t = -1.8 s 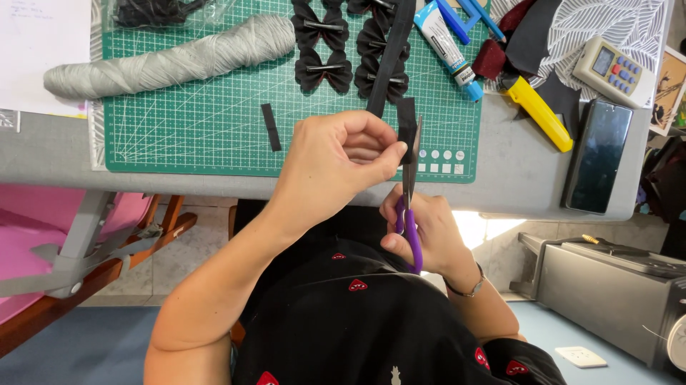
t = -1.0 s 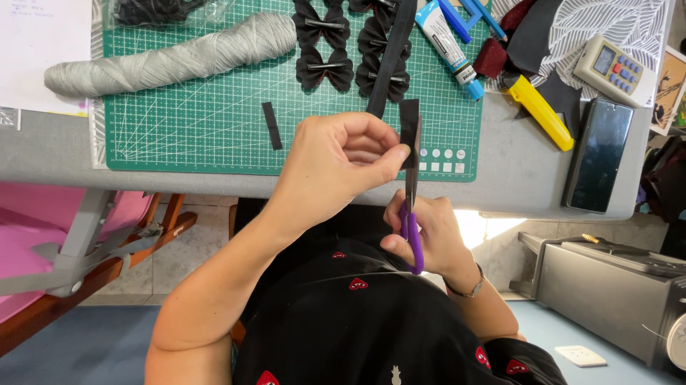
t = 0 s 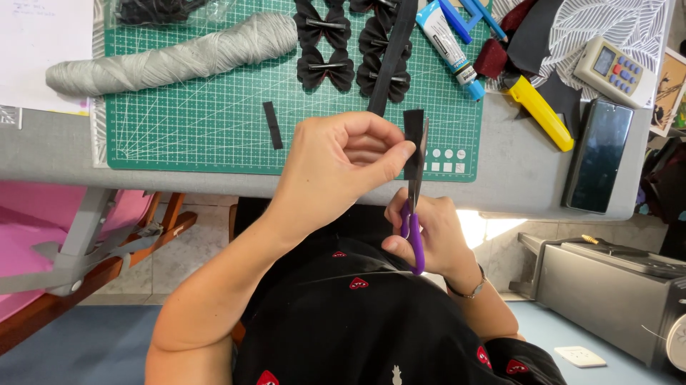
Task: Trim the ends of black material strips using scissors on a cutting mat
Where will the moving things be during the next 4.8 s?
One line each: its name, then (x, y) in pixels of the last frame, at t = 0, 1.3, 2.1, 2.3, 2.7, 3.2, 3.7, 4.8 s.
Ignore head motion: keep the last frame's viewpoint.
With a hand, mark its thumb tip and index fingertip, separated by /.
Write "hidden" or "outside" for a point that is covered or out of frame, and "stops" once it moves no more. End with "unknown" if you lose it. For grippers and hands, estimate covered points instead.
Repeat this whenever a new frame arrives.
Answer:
purple-handled scissors: (414, 205) (416, 204) (418, 201) (418, 201) (417, 199) (420, 199) (428, 198) (444, 129)
short black strip: (414, 142) (418, 151) (420, 157) (421, 157) (418, 157) (425, 165) (435, 168) (278, 123)
left hand: (410, 151)/(407, 149) (417, 149)/(413, 148) (417, 154)/(414, 155) (419, 153)/(415, 154) (417, 140)/(413, 142) (423, 152)/(420, 153) (435, 155)/(431, 156) (273, 112)/(269, 98)
right hand: (386, 241)/(401, 227) (390, 249)/(403, 230) (391, 240)/(405, 229) (390, 239)/(407, 229) (389, 240)/(406, 230) (393, 237)/(407, 227) (401, 236)/(412, 227) (428, 147)/(447, 144)

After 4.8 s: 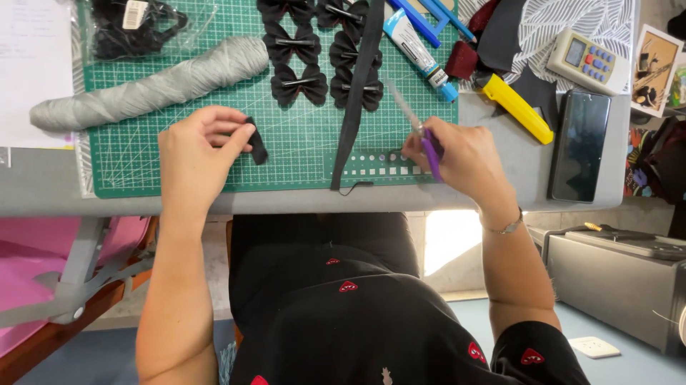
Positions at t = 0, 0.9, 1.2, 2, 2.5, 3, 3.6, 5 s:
purple-handled scissors: (420, 132) outside (518, 81) (481, 117) (471, 125) (470, 179) (401, 196) (426, 191)
long black strip with red backing: (357, 91) (357, 91) (367, 81) (406, 92) (360, 140) (369, 123) (370, 139) (352, 135)
left hand: (249, 130)/(244, 117) (353, 156)/(332, 133) (352, 148)/(339, 138) (410, 121)/(372, 112) (397, 155)/(388, 129) (394, 129)/(393, 129) (396, 145)/(392, 144) (395, 151)/(388, 148)
right hand: (407, 150)/(424, 146) (457, 3)/(482, 1) (458, 96)/(482, 88) (405, 144)/(438, 150) (421, 159)/(444, 153) (423, 221)/(426, 207) (374, 236)/(378, 217) (388, 216)/(401, 218)

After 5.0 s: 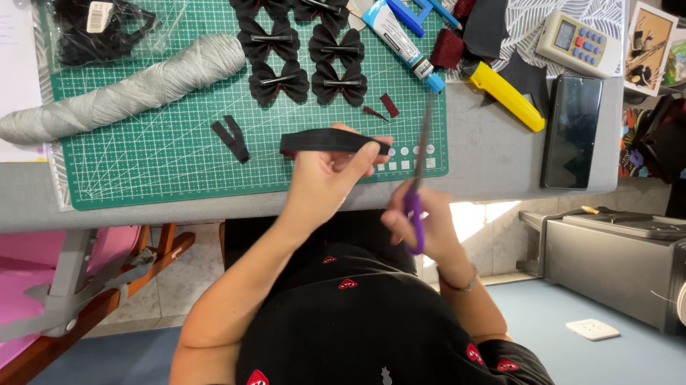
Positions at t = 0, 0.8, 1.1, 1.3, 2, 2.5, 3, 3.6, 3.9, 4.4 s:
purple-handled scissors: (417, 187) (398, 84) outside outside (403, 149) (381, 218) stops
long black strip with red backing: (325, 139) (307, 146) (309, 142) (312, 133) (316, 124) (319, 122) (323, 125) (325, 128) stops
left hand: (381, 148)/(374, 146) (328, 171)/(326, 171) (334, 169)/(329, 173) (338, 161)/(336, 159) (346, 165)/(345, 163) (345, 167)/(344, 166) (346, 172)/(347, 170) (347, 176)/(350, 172) stops
right hand: (378, 215)/(392, 216) (398, 125)/(409, 110) outside outside (364, 185)/(382, 172) (374, 264)/(379, 240) (370, 261)/(376, 237) (368, 264)/(377, 242) (371, 264)/(382, 246) (372, 260)/(386, 247)

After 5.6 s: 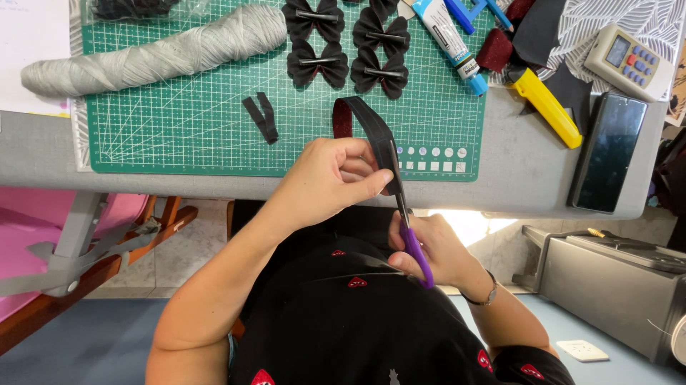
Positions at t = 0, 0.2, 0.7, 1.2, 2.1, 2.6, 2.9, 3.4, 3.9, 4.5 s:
long black strip with red backing: (371, 122) (371, 122) (382, 131) (383, 131) (389, 139) (392, 141) stops
left hand: (387, 177)/(386, 174) (383, 164)/(381, 162) (387, 170)/(383, 171) (388, 169)/(382, 172) (390, 171)/(385, 174) (394, 177)/(391, 178) (395, 177)/(392, 178) (387, 164)/(385, 164) (392, 171)/(389, 172) (394, 167)/(390, 166)

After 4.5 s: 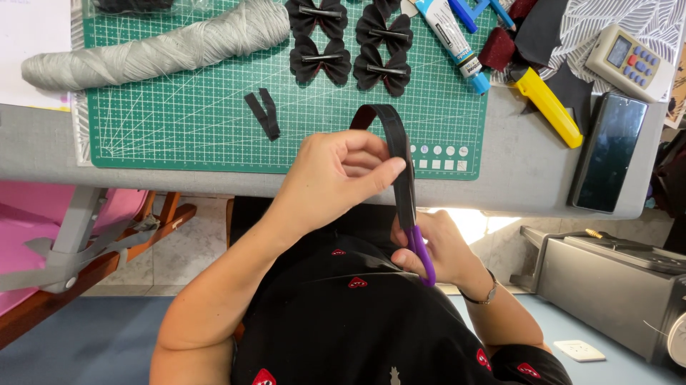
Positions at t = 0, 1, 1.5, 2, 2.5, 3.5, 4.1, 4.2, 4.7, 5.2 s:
purple-handled scissors: (415, 222) (416, 224) (417, 223) (417, 222) (420, 222) (422, 214) (421, 213) (421, 211) (420, 199) (424, 198)
long black strip with red backing: (398, 141) (400, 146) (404, 148) (406, 149) (412, 147) (418, 148) (419, 148) (421, 150) (398, 166) (398, 167)
left hand: (398, 163)/(394, 163) (400, 161)/(394, 161) (396, 167)/(394, 166) (400, 166)/(395, 163) (403, 164)/(401, 164) (410, 176)/(409, 178) (410, 175)/(407, 174) (408, 174)/(408, 172) (392, 164)/(392, 162) (385, 175)/(389, 173)
right hand: (391, 256)/(405, 245) (392, 257)/(408, 247) (392, 261)/(398, 243) (392, 256)/(405, 246) (396, 263)/(398, 241) (391, 254)/(395, 234) (394, 249)/(399, 238) (393, 254)/(402, 235) (408, 251)/(418, 227) (422, 260)/(427, 232)

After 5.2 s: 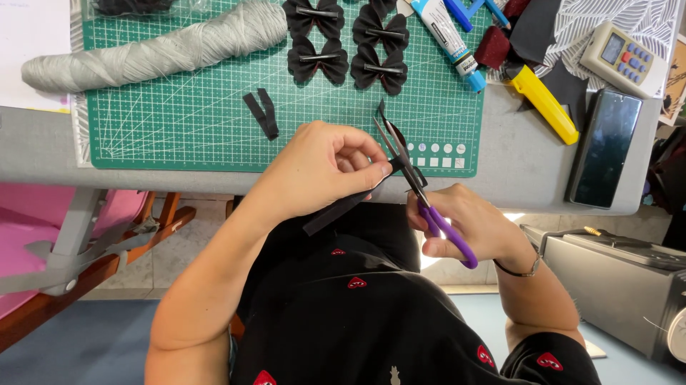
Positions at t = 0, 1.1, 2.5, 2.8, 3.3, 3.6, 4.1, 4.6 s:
purple-handled scissors: (421, 196) (444, 143) (484, 136) (472, 147) (419, 203) stops
long black strip with red backing: (394, 165) (372, 137) (394, 101) (392, 103) (398, 108) (404, 103) stops
left hand: (382, 173)/(386, 171) (369, 144)/(367, 150) (407, 142)/(402, 140) (403, 140)/(398, 137) (400, 139)/(397, 140) (405, 151)/(401, 152) stops
right hand: (420, 257)/(425, 230) (403, 171)/(427, 170) (422, 145)/(448, 153) (424, 179)/(427, 180) (402, 257)/(407, 226) (398, 255)/(404, 225) (399, 255)/(407, 226) (395, 253)/(409, 231)

